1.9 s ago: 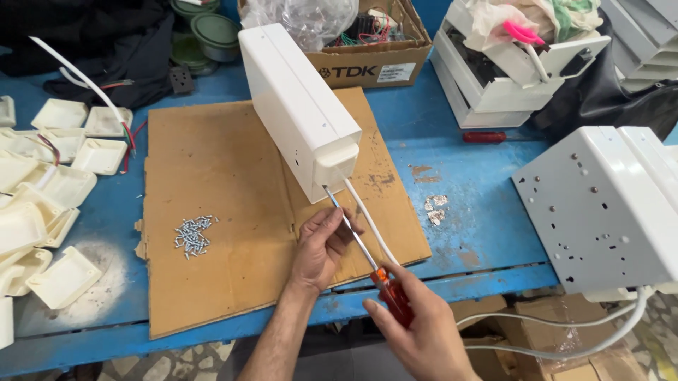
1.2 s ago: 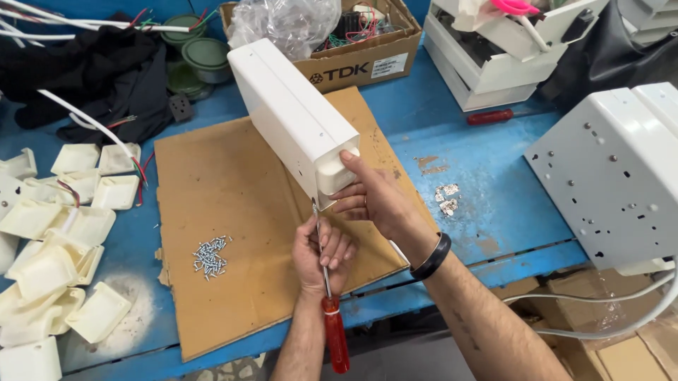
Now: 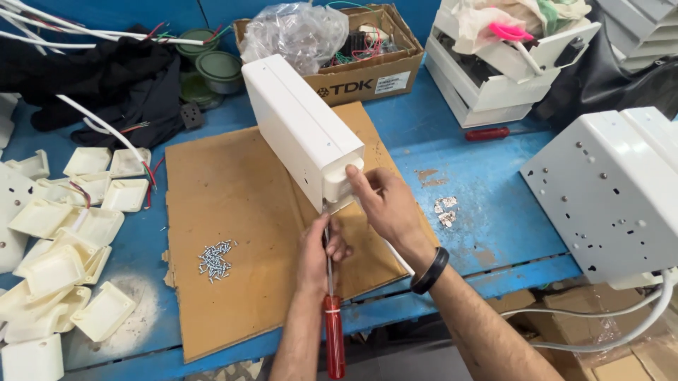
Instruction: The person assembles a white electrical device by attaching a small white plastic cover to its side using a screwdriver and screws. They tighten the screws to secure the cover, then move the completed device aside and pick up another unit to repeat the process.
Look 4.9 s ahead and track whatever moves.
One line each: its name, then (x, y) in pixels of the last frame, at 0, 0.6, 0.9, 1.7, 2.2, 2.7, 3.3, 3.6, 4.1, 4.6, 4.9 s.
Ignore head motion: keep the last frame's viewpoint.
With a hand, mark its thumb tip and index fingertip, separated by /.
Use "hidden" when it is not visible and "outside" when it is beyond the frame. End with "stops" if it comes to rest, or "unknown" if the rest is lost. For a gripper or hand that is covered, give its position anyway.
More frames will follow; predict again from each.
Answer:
white box-shaped electrical device: (301, 131) (299, 132) (297, 125) (362, 146) (416, 238) (537, 252) (656, 211) (654, 206) (651, 200) (639, 202) (670, 198)
red-handled screwdriver: (331, 296) (281, 271) stops
left hand: (322, 215)/(334, 229) (261, 192)/(260, 189) (299, 209)/(278, 193) (292, 192)/(310, 194) (362, 207)/(365, 198) (478, 229)/(468, 226) (571, 201)/(548, 200) (580, 201)/(542, 201) (573, 210)/(554, 209) (576, 218)/(547, 206) (534, 219)/(519, 210)
right hand: (351, 171)/(355, 188) (312, 194)/(358, 135) (305, 176)/(348, 115) (401, 157)/(397, 161) (497, 270)/(463, 259) (598, 328)/(598, 297) (650, 286)/outside (647, 275)/outside (647, 269)/outside (647, 273)/outside (627, 258)/outside

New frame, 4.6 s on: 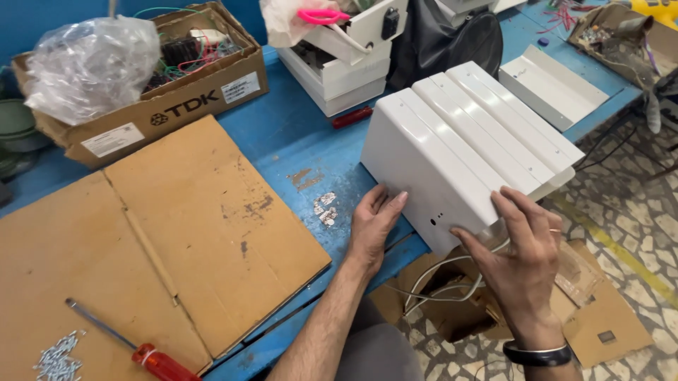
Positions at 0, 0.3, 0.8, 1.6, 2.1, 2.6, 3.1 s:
left hand: (400, 195)/(389, 184) (358, 211)/(356, 199) outside/(28, 369) outside unknown
right hand: (459, 234)/(497, 196) (412, 242)/(446, 220) (174, 281)/(178, 270) (186, 285)/(192, 278) stops

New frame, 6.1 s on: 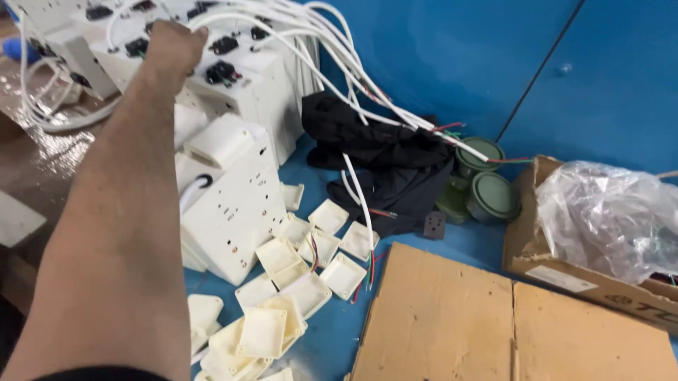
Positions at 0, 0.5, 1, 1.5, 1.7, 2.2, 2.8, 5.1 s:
white box-shaped electrical device: (246, 104) (266, 109) (386, 92) outside outside outside hidden outside
left hand: (210, 31)/(193, 40) outside/(237, 19) outside outside unknown

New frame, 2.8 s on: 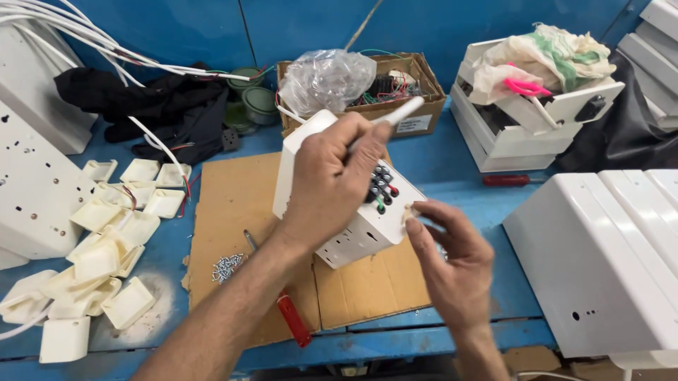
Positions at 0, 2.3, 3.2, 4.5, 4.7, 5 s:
white box-shaped electrical device: (344, 201) (346, 266) (354, 210) stops
left hand: (387, 129)/(376, 159) (302, 308)/(261, 245) (337, 224)/(337, 218) (209, 312)/(177, 300) (208, 309)/(171, 298) (207, 307)/(172, 294)
right hand: (417, 225)/(423, 200) (458, 282)/(449, 245) (355, 225)/(379, 180) (406, 280)/(418, 252) (405, 282)/(420, 254) (411, 301)/(428, 270)

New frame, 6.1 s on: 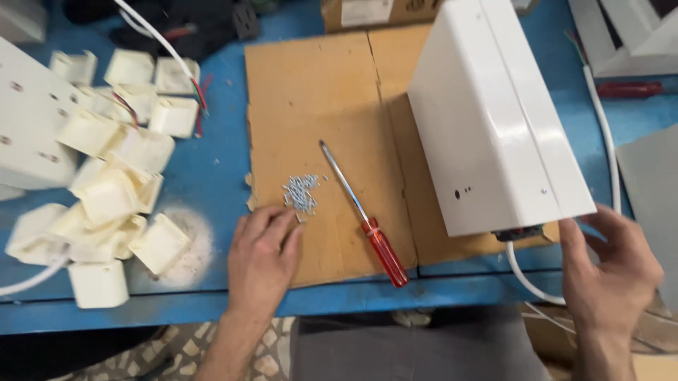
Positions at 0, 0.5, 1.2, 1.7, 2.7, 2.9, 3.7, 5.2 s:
small white plastic cover: (159, 243) (159, 243) (159, 245) (402, 285) (417, 283) (418, 284) (414, 284) (414, 292)
small silver screw: hidden hidden hidden hidden hidden hidden (299, 219) (434, 286)
left hand: (294, 229)/(288, 207) (305, 226)/(302, 219) (166, 285)/(156, 283) (371, 286)/(383, 289) (311, 223)/(299, 222) (311, 223)/(298, 224) (290, 220)/(298, 219) (403, 281)/(403, 255)
right hand: (565, 220)/(591, 207) (520, 276)/(530, 265) (384, 319)/(394, 284) (393, 332)/(421, 267) (409, 332)/(443, 266) (412, 333)/(447, 268) (408, 336)/(439, 269) (420, 334)/(441, 273)

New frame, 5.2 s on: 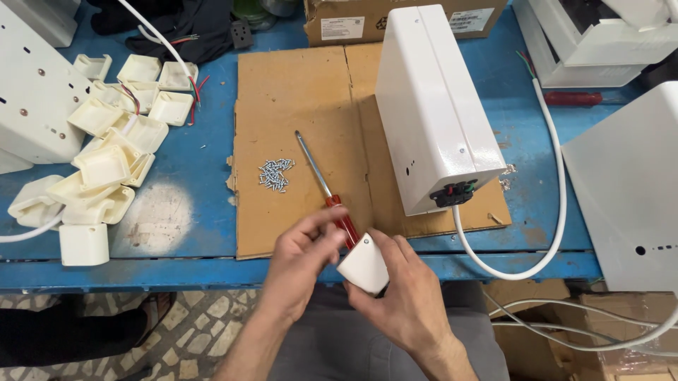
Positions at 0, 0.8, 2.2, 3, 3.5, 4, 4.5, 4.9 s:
red-handled screwdriver: (331, 196) (331, 196) (331, 196) (331, 196) (331, 196) (326, 198) (410, 282) (433, 290)
small white plastic cover: (364, 265) (371, 257) (379, 241) (380, 239) (337, 237) (306, 230) (328, 221) (350, 215)
small silver screw: (367, 241) (368, 234) (397, 221) (399, 221) (349, 214) (315, 210) (340, 198) (359, 192)
left hand: (342, 238)/(346, 218) (318, 230)/(331, 209) (322, 241)/(328, 227) (357, 260)/(361, 239) (322, 243)/(331, 237) (294, 245)/(294, 220) (315, 233)/(315, 209) (329, 215)/(338, 202)
right hand: (353, 283)/(373, 230) (368, 254)/(373, 232) (393, 240)/(392, 213) (397, 237)/(394, 211) (355, 241)/(381, 203) (332, 228)/(340, 207) (436, 316)/(420, 298) (465, 329)/(450, 305)

